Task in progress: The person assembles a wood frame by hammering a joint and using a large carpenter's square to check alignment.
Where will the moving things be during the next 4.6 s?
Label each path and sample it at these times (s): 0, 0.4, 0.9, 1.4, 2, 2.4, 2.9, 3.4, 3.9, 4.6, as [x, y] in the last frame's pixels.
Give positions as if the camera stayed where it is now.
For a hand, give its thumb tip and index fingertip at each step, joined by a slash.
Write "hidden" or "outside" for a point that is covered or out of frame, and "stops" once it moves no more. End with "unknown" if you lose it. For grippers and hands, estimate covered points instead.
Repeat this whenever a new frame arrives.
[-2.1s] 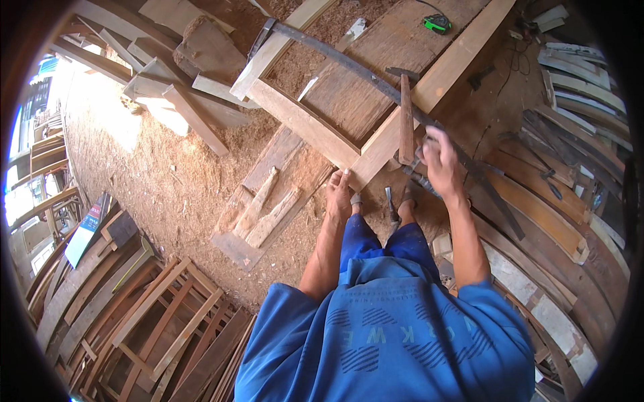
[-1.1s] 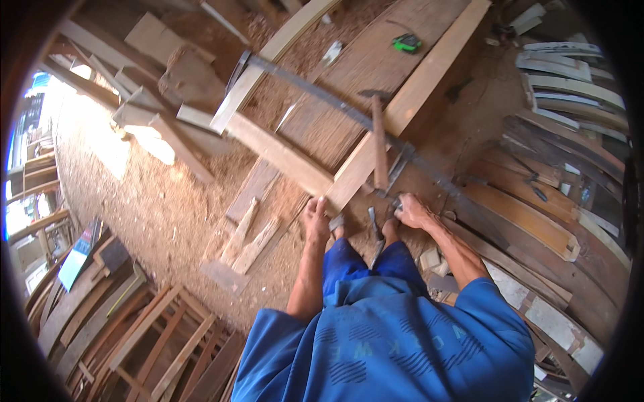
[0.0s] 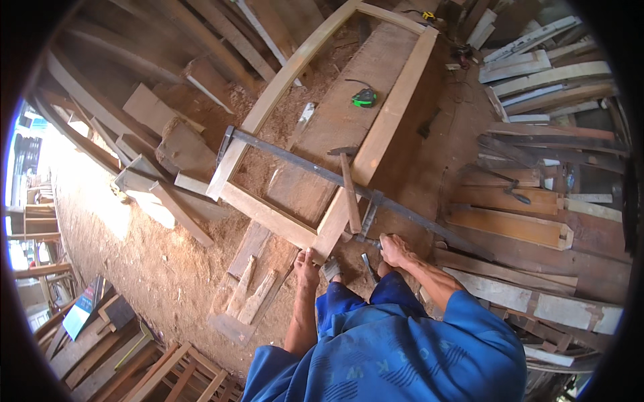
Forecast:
long metal bar clamp: [342, 182] [340, 180] [335, 194] [330, 190] [343, 200] [352, 193] [328, 223] [334, 176] stops
left hand: [307, 249]/[312, 249] [305, 248]/[310, 248] [340, 259]/[345, 255] [352, 241]/[355, 244] [350, 245]/[354, 248] [351, 238]/[351, 245] [348, 251]/[347, 259] [391, 130]/[375, 125] [394, 94]/[375, 90] unknown
right hand: [383, 251]/[386, 242] [381, 257]/[387, 251] [419, 242]/[419, 238] [405, 240]/[407, 238] [406, 243]/[412, 242] [417, 236]/[420, 232] [443, 201]/[441, 201] [429, 88]/[430, 90] [438, 25]/[438, 25] [420, 20]/[422, 21]

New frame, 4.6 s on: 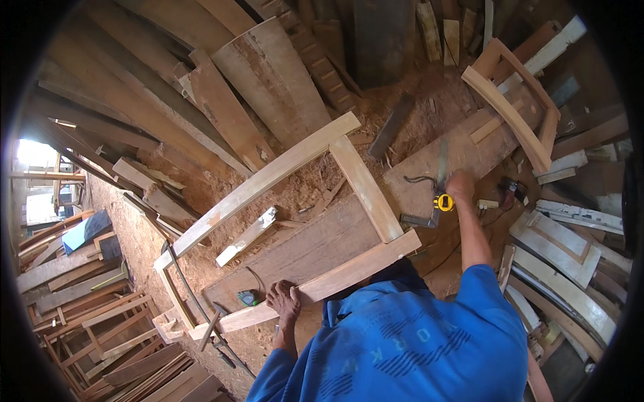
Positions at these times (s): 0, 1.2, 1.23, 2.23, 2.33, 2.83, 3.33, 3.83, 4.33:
hammer with wooden handle: [211, 326] [211, 326] [211, 326] [211, 326] [211, 326] [212, 326] [215, 317] [228, 341] [238, 345]
small nails: hidden hidden hidden [255, 370] [249, 381] [237, 386] [276, 393] [270, 388] [275, 397]
right hand: [450, 179]/[454, 178] [297, 298]/[299, 294] [293, 305]/[294, 301] [225, 332]/[225, 326] [213, 328]/[214, 326] [215, 331]/[214, 321] [210, 323]/[213, 321] [248, 356]/[248, 350] [254, 357]/[256, 351]

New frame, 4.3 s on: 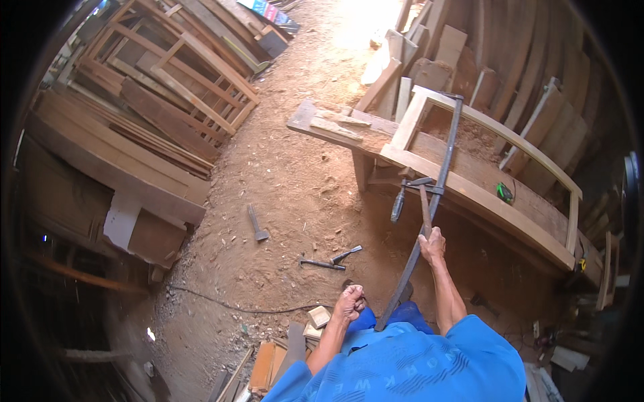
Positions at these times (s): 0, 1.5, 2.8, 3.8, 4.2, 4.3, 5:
hammer with wooden handle: [426, 211] [400, 159] [411, 166] [405, 162] [408, 157] [408, 160] [400, 172]
small nails: [360, 298] [355, 187] [394, 157] hidden hidden hidden hidden
left hand: [360, 286]/[359, 289] [359, 189]/[358, 189] [395, 156]/[394, 154] [397, 157]/[397, 156] [389, 155]/[389, 155] [389, 157]/[389, 157] [388, 159]/[387, 161]
right hand: [421, 236]/[431, 234] [399, 176]/[407, 165] [399, 176]/[413, 176] [399, 176]/[412, 170] [399, 168]/[411, 165] [397, 168]/[411, 163] [393, 183]/[400, 190]

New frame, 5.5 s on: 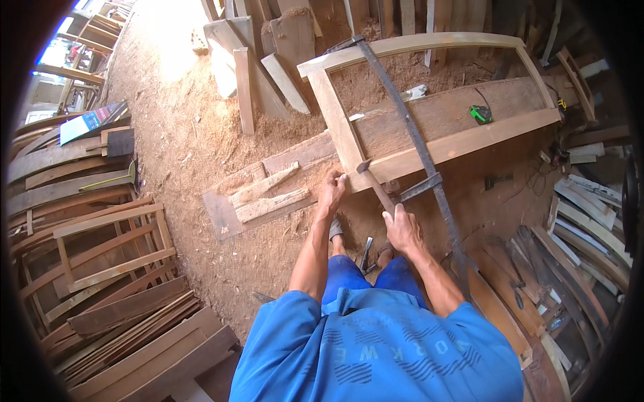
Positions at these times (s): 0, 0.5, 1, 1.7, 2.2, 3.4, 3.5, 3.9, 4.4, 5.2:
hammer with wooden handle: [379, 190] [393, 178] [349, 154] [321, 136] [301, 138] [348, 108] [354, 101] [352, 92] [336, 84] [336, 84]
left hand: [343, 175]/[341, 177] [344, 185]/[340, 184] [348, 167]/[373, 182] [323, 177]/[329, 165] [278, 83]/[278, 80] [312, 78]/[310, 77] [313, 80]/[312, 78] [314, 82]/[314, 82] [316, 82]/[316, 82] [308, 88]/[312, 95]
right hand: [385, 210]/[396, 210] [394, 205]/[400, 204] [352, 186]/[359, 177] [324, 163]/[334, 159] [318, 162]/[321, 147] [345, 135]/[348, 133] [352, 127]/[356, 126] [349, 118]/[352, 116] [343, 110]/[351, 85] [344, 102]/[348, 82]

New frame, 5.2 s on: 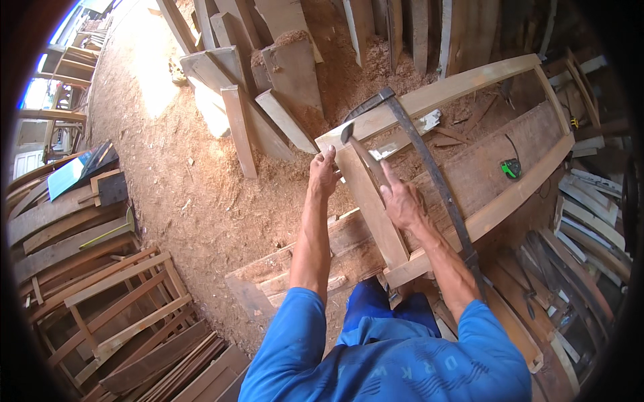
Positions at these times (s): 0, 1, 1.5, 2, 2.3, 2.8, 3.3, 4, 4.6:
hammer with wooden handle: [370, 164] [369, 159] [414, 159] [495, 201] [498, 208] stops
long metal bar clamp: [450, 204] [450, 204] [450, 204] [450, 204] [450, 204] [444, 217] [443, 218] [440, 214] [443, 225]
left hand: [323, 148]/[326, 151] [327, 150]/[328, 151] [329, 150]/[331, 150] [367, 253]/[367, 259] [374, 276]/[377, 275] [379, 267]/[383, 259] [376, 260]/[378, 256] [377, 270]/[371, 266] [342, 118]/[325, 102]
right hand: [382, 189]/[384, 159] [379, 186]/[385, 161] [419, 189]/[424, 169] [493, 225]/[500, 201] [455, 282]/[455, 276] [427, 293]/[430, 296] [430, 294]/[428, 294] [426, 292]/[423, 289] [422, 295]/[423, 296]

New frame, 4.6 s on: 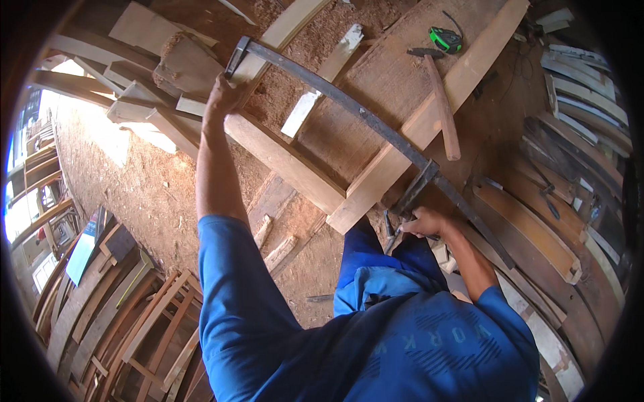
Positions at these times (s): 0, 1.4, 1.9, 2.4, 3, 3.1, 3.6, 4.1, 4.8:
long metal bar clamp: [397, 141] [375, 170] [453, 107] [482, 62] [473, 23] [478, 27] [484, 32] [485, 32] [493, 33]
left hand: [229, 89]/[211, 83] [221, 92]/[211, 100] outside outside outside outside outside outside outside
right hand: [399, 228]/[402, 228] [434, 225]/[441, 219] [518, 166]/[514, 164] [551, 99]/[550, 108] [530, 32]/[532, 44] [530, 35]/[532, 47] [532, 48]/[532, 58] [536, 48]/[535, 59] [529, 45]/[530, 47]

